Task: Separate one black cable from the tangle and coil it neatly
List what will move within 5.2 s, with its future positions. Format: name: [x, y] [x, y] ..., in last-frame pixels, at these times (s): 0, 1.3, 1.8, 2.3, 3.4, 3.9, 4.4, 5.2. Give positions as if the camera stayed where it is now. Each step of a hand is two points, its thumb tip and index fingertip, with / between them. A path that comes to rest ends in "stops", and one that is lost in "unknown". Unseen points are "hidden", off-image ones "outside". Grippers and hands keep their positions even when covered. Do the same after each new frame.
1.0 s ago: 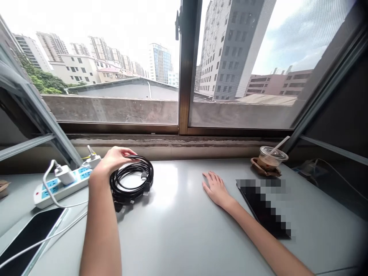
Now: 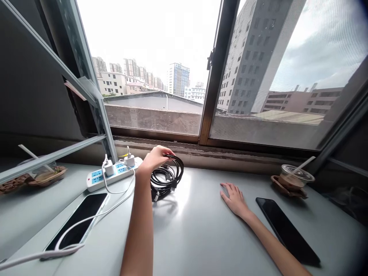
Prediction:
black HDMI cable: hidden [175, 155] [195, 160] [237, 191] [248, 203] [245, 207] [252, 210] [273, 209]
right hand: [222, 191]/[221, 185] [223, 193]/[221, 187] [223, 192]/[221, 186] [248, 181]/[216, 181] [246, 178]/[243, 182] [237, 187]/[231, 191] [253, 180]/[239, 187] [286, 175]/[267, 186]

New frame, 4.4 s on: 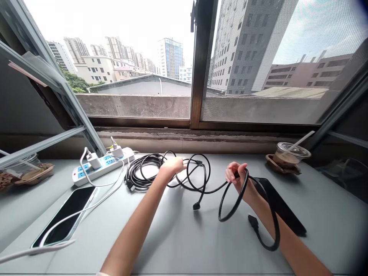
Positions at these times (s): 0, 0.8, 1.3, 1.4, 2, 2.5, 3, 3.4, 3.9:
black HDMI cable: [239, 195] [260, 192] [263, 190] [260, 192] [241, 194] [254, 194] [252, 196] [249, 192] [251, 190]
bundle of black cables: [149, 172] [146, 170] [144, 168] [145, 169] [146, 174] [144, 174] [143, 175] [141, 173] [145, 169]
left hand: [188, 166]/[185, 167] [177, 154]/[173, 158] [164, 144]/[165, 143] [168, 146]/[167, 147] [192, 168]/[191, 167] [186, 168]/[186, 166] [192, 149]/[185, 156] [177, 135]/[174, 145] [152, 131]/[155, 145]
right hand: [242, 163]/[228, 171] [277, 155]/[256, 168] [281, 154]/[261, 166] [273, 156]/[255, 168] [241, 162]/[229, 176] [262, 157]/[243, 172] [256, 161]/[236, 177] [264, 159]/[242, 176] [266, 156]/[245, 172]

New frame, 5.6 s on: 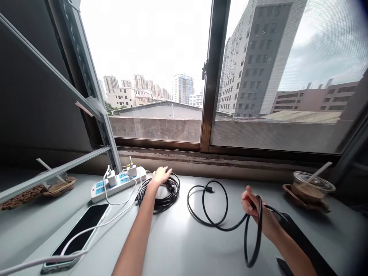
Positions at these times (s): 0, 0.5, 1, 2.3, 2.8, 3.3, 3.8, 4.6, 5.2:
black HDMI cable: [244, 216] [253, 219] [245, 218] [225, 198] [223, 197] [234, 206] [240, 215] [238, 218] [238, 219]
left hand: [172, 170]/[169, 168] [198, 197]/[198, 196] [221, 177]/[217, 180] [180, 145]/[168, 144] [179, 142]/[165, 140] [195, 147]/[186, 147] [267, 241]/[260, 227] [240, 189]/[236, 200] [241, 209]/[227, 181]
right hand: [247, 188]/[243, 202] [251, 187]/[255, 204] [247, 189]/[247, 203] [242, 188]/[236, 184] [230, 198]/[225, 191] [242, 186]/[225, 189] [248, 187]/[233, 182] [247, 192]/[233, 182] [256, 209]/[244, 175]

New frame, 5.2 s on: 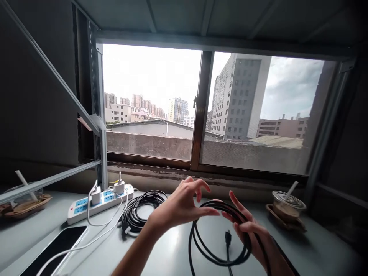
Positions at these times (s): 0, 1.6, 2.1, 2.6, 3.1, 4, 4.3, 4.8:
black HDMI cable: [221, 234] [215, 180] [197, 185] [198, 185] [202, 212] [199, 231] stops
left hand: [221, 218]/[212, 195] [207, 178]/[212, 186] [204, 187]/[199, 180] [207, 186]/[187, 194] [200, 186]/[194, 197] [194, 208]/[191, 207] [190, 214]/[191, 209] [191, 215]/[192, 209]
right hand: [238, 224]/[229, 192] [219, 177]/[220, 161] [205, 171]/[210, 160] [203, 173]/[205, 186] [199, 195]/[199, 195] [204, 205]/[200, 204] [204, 207]/[200, 207] [206, 207]/[202, 208]

